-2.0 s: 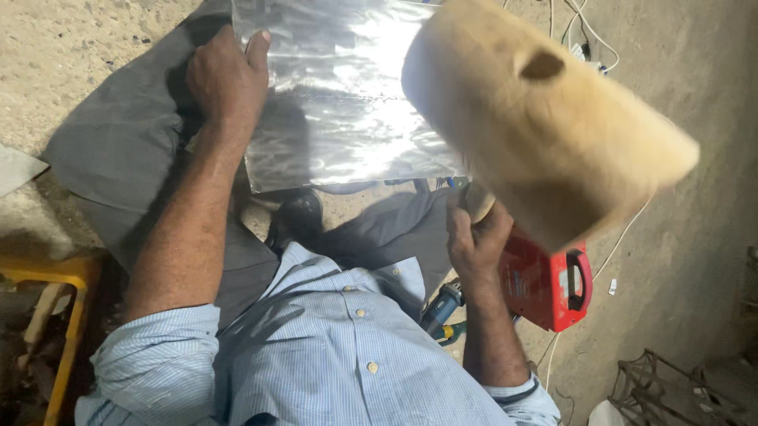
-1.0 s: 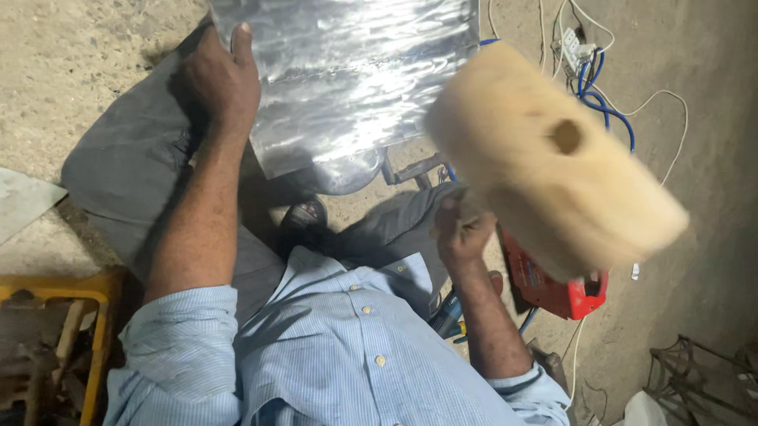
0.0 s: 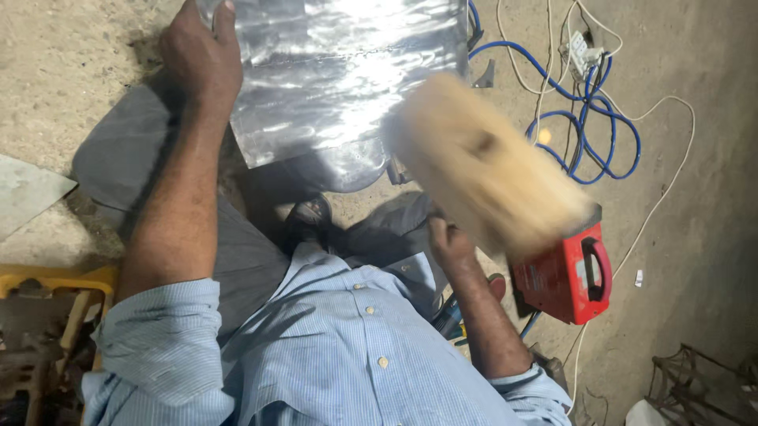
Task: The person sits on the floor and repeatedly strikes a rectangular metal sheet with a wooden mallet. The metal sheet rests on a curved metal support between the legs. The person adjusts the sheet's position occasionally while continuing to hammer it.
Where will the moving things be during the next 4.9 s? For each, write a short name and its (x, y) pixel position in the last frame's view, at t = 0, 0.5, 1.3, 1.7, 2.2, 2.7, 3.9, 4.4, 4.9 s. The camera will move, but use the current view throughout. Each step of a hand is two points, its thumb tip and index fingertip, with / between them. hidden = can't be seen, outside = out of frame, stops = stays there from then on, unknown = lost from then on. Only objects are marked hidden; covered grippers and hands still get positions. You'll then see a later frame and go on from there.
wooden mallet: (486, 172) (443, 166) (526, 122) (466, 102) (586, 101) (563, 118) (452, 123) (488, 93) (433, 125)
rectangular shiny metal sheet: (343, 53) (337, 54) (332, 92) (329, 90) (345, 96) (346, 87) (365, 78) (340, 72) (312, 85)
left hand: (222, 7)/(203, 10) (222, 16)/(204, 23) (242, 39)/(217, 44) (240, 46)/(220, 54) (241, 48)/(222, 57) (244, 52)/(227, 66) (248, 48)/(233, 67) (227, 34)/(208, 42) (195, 26)/(166, 24)
right hand: (438, 199)/(437, 202) (422, 211)/(427, 208) (439, 189)/(444, 182) (429, 192)/(433, 187) (467, 193)/(469, 182) (445, 185)/(453, 176) (424, 208)/(430, 198) (432, 205)/(435, 197) (399, 209)/(408, 204)

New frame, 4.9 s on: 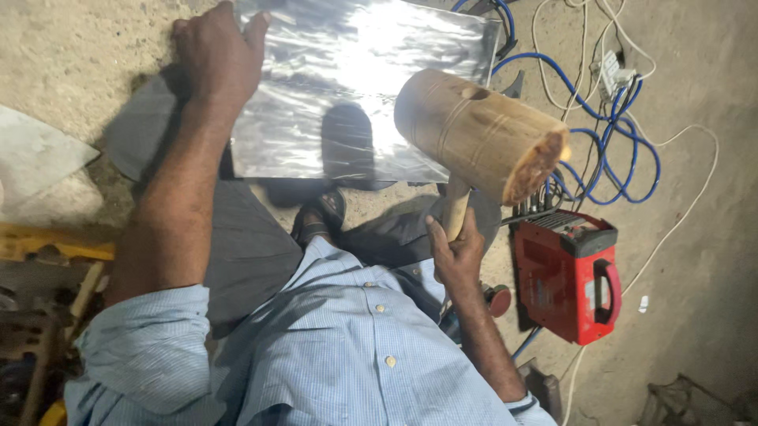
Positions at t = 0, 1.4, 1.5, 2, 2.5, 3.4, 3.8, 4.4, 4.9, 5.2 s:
wooden mallet: (476, 142) (388, 166) (380, 169) (375, 163) (377, 152) (390, 92) (408, 103) (418, 93) (411, 87) (414, 105)
rectangular shiny metal sheet: (360, 90) (355, 86) (356, 83) (391, 94) (548, 158) (548, 158) (548, 158) (548, 158) (365, 45) (372, 49)
left hand: (260, 25)/(233, 21) (332, 162)/(308, 85) (339, 151)/(319, 73) (325, 232)/(311, 165) (376, 256)/(360, 217) (347, 297)/(330, 280) (243, 422)/(215, 414) (328, 333)/(306, 308) (366, 167)/(342, 99) (315, 132)/(269, 47)
right hand: (431, 221)/(441, 218) (401, 232)/(413, 223) (397, 234)/(409, 224) (392, 232)/(404, 221) (389, 231)/(399, 216) (385, 189)/(398, 169) (403, 189)/(416, 177) (408, 180)/(418, 170) (414, 171)/(427, 162) (411, 169)/(425, 164)

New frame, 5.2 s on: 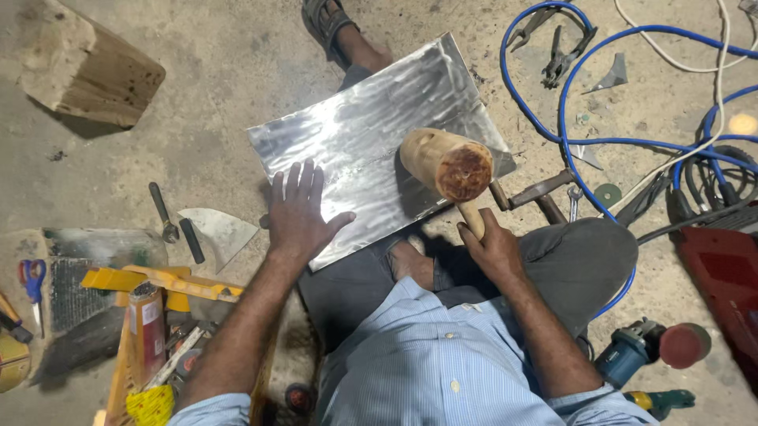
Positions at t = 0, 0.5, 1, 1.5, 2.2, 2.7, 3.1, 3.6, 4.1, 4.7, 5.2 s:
wooden mallet: (450, 170) (435, 170) (427, 182) (433, 180) (438, 174) (473, 206) (612, 165) (584, 139) (593, 174) (466, 176) (429, 165)
rectangular shiny metal sheet: (379, 149) (367, 151) (367, 143) (374, 131) (374, 146) (374, 111) (368, 122) (373, 127) (370, 129) (384, 138) (382, 143)
left hand: (358, 217)/(318, 168) (408, 275)/(385, 216) (423, 266)/(387, 233) (392, 230)/(363, 171) (307, 156)/(295, 153) (310, 135)/(302, 143) (310, 140)/(303, 144) (317, 143)/(303, 152) (309, 141)/(299, 147) (322, 149)/(307, 152) (321, 153)/(305, 155)
right hand: (459, 228)/(476, 220) (450, 227)/(466, 219) (444, 239)/(458, 228) (452, 239)/(468, 231) (463, 225)/(468, 227) (489, 255)/(481, 259) (528, 251)/(499, 233) (511, 241)/(500, 235) (509, 230)/(512, 238) (466, 219)/(474, 216) (467, 205)/(479, 199)

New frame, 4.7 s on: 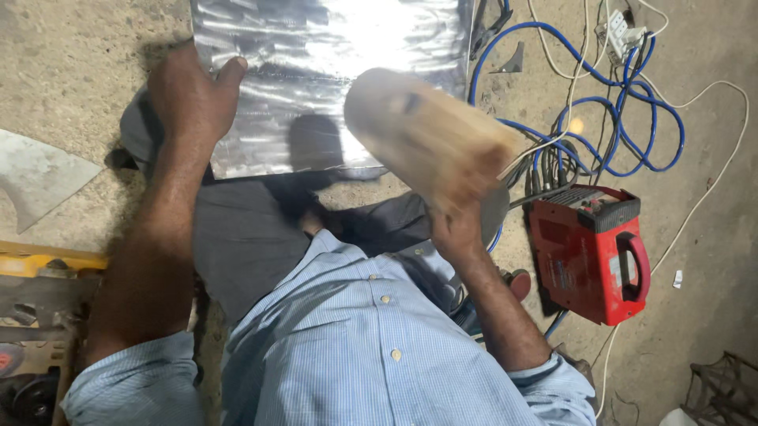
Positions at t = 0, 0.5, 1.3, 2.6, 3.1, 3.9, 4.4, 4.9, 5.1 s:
wooden mallet: (432, 142) (395, 122) (509, 140) (536, 130) (422, 121) (527, 161) (525, 178) (494, 165) (476, 99)
rectangular shiny metal sheet: (334, 76) (333, 82) (324, 88) (310, 82) (312, 75) (296, 71) (304, 59) (299, 48) (280, 40)
left hand: (240, 68)/(215, 66) (242, 74)/(213, 71) (237, 86)/(209, 87) (216, 79)/(185, 79) (214, 81)/(189, 78) (208, 77)/(187, 70) (196, 63)/(180, 63) (180, 47)/(166, 55) (165, 39)/(147, 41)
right hand: (431, 188)/(429, 183) (435, 174)/(439, 167) (452, 171)/(455, 160) (470, 168)/(460, 166) (434, 168)/(440, 159) (458, 185)/(460, 176) (446, 193)/(442, 174) (450, 195)/(448, 188) (454, 191)/(461, 185)

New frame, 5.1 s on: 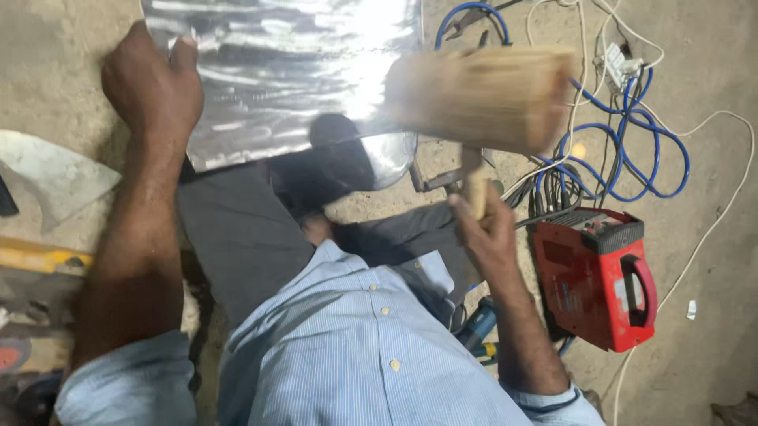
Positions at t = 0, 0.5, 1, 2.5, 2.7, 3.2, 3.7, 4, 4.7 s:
wooden mallet: (478, 109) (480, 90) (488, 71) (553, 135) (415, 95) (434, 92) (498, 66) (393, 115) (472, 75)
rectangular shiny metal sheet: (290, 50) (296, 58) (307, 64) (293, 106) (290, 108) (285, 107) (284, 100) (285, 98) (284, 78)
left hand: (180, 45)/(163, 48) (182, 42)/(154, 34) (208, 58)/(181, 58) (195, 69)/(163, 67) (191, 69)/(159, 68) (174, 69)/(147, 66) (171, 72)/(143, 86) (173, 75)/(153, 87) (171, 71)/(157, 88)
right hand: (456, 199)/(463, 192) (457, 186)/(451, 178) (478, 185)/(464, 180) (462, 192)/(455, 196) (437, 180)/(444, 177) (443, 185)/(449, 180) (468, 179)/(463, 179) (427, 178)/(442, 171) (463, 178)/(459, 173)

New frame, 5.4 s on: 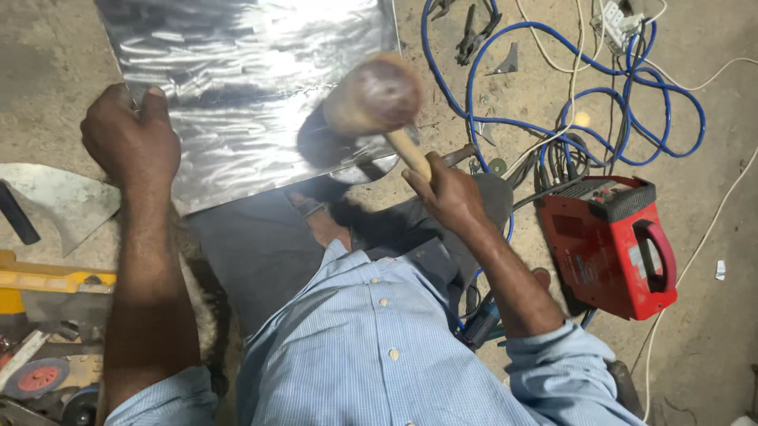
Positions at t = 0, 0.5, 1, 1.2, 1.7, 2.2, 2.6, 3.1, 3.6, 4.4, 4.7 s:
wooden mallet: (377, 104) (397, 92) (375, 121) (510, 137) (578, 107) (517, 89) (495, 86) (478, 111) (419, 104) (389, 97) (381, 114)
rectangular shiny metal sheet: (263, 85) (260, 83) (247, 82) (258, 79) (252, 75) (260, 78) (279, 106) (279, 108) (280, 117) (281, 120) (286, 118)
left hand: (152, 106)/(147, 122) (155, 104)/(148, 124) (132, 89)/(132, 99) (142, 84)/(144, 95) (125, 79)/(110, 62) (144, 89)/(127, 77) (168, 95)/(149, 79) (163, 102)/(150, 97) (172, 102)/(159, 97) (173, 110)/(159, 111) (199, 100)/(162, 96)
right hand: (416, 171)/(432, 161) (421, 176)/(432, 175) (417, 191)/(432, 180) (441, 194)/(446, 182) (467, 197)/(460, 190) (445, 183)/(443, 178) (445, 189)/(441, 180) (443, 193)/(442, 190) (424, 182)/(426, 168) (403, 178)/(420, 176) (398, 187)/(411, 183)

